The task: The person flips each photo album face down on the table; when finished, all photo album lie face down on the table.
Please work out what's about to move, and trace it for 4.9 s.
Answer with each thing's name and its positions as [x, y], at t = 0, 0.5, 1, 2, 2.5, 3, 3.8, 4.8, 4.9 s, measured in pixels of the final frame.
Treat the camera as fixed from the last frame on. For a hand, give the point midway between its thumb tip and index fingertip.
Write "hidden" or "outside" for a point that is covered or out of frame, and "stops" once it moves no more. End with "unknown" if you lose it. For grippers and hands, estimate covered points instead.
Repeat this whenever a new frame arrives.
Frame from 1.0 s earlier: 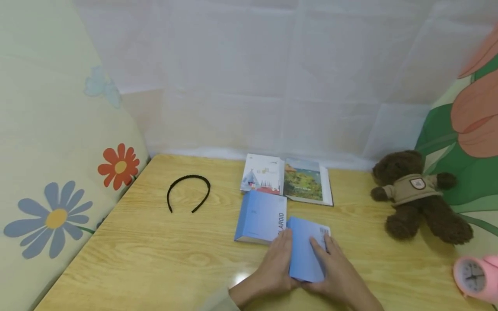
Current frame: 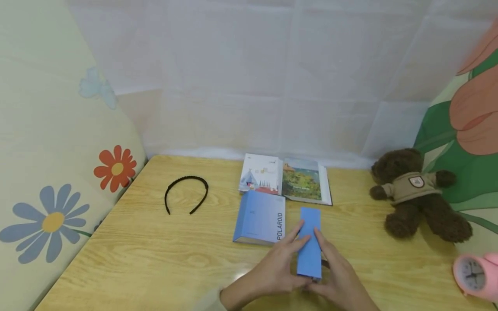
blue Polaroid photo album: [310, 244] [314, 246] [323, 254] [328, 259] stops
blue Polaroid photo album: [261, 217] [261, 217] [261, 217] [261, 217] [262, 218] [263, 217] [262, 229] [256, 239] [256, 239]
left hand: [295, 252] [294, 260] [292, 265] [269, 240] [240, 217] [235, 219] [235, 234] [233, 245] [234, 244]
right hand: [292, 253] [293, 251] [317, 261] [319, 243] [265, 211] [248, 224] [245, 239] [237, 251] [236, 248]

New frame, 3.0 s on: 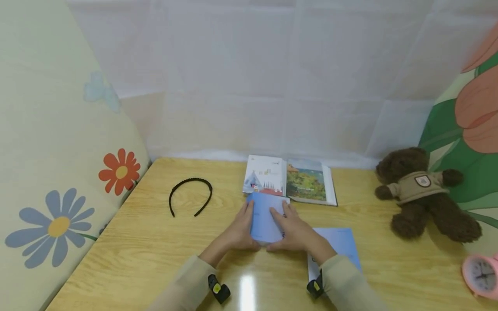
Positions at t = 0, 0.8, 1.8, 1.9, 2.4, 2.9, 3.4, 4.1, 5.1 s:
blue Polaroid photo album: [268, 219] [267, 231] [261, 241] [261, 240] [267, 235] [270, 235] [278, 238] [274, 249] [274, 253]
left hand: [240, 221] [240, 236] [238, 247] [240, 246] [250, 243] [262, 252] [256, 252] [247, 263] [281, 189]
right hand: [253, 225] [250, 240] [242, 252] [242, 249] [248, 245] [250, 243] [259, 246] [267, 263] [300, 184]

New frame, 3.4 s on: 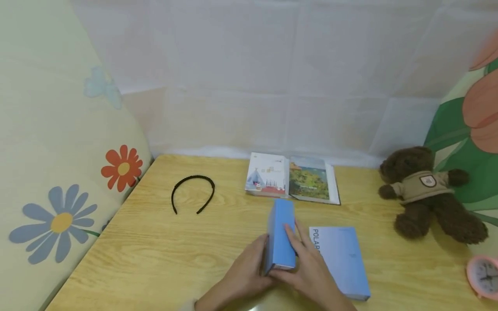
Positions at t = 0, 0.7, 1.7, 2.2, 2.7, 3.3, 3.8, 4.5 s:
blue Polaroid photo album: [280, 237] [277, 247] [277, 252] stops
green landscape photo album: [312, 180] [312, 180] [311, 180] [311, 180] [312, 193] [313, 196] [314, 186] [324, 185]
left hand: [258, 251] [249, 262] [284, 188] [281, 187] [282, 203] [284, 204] [287, 187] [312, 189]
right hand: [262, 245] [269, 262] [302, 183] [299, 188] [302, 204] [300, 209] [296, 200] [307, 187]

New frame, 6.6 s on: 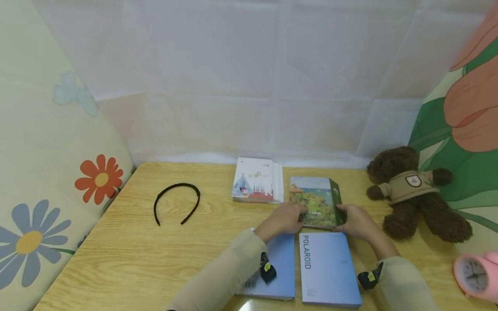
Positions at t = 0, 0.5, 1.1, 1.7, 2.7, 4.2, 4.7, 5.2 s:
white illustrated photo album: [256, 180] [256, 180] [257, 179] [258, 180] [258, 193] [266, 180] [262, 181] [262, 180]
left hand: [290, 214] [278, 201] [230, 186] [232, 191] [227, 205] [251, 186] [257, 205] [251, 202]
right hand: [317, 216] [304, 198] [252, 187] [250, 194] [250, 206] [247, 185] [242, 186] [241, 184]

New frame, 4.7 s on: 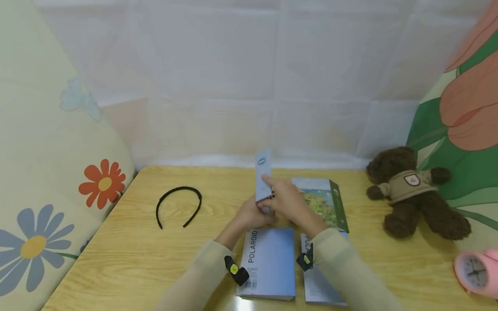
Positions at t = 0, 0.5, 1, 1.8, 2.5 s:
white illustrated photo album: [264, 182] [264, 182] [269, 187] [263, 198] [263, 197]
left hand: [259, 206] [253, 203] [242, 207] [234, 213] [236, 213]
right hand: [244, 188] [244, 186] [254, 192] [257, 210] [256, 211]

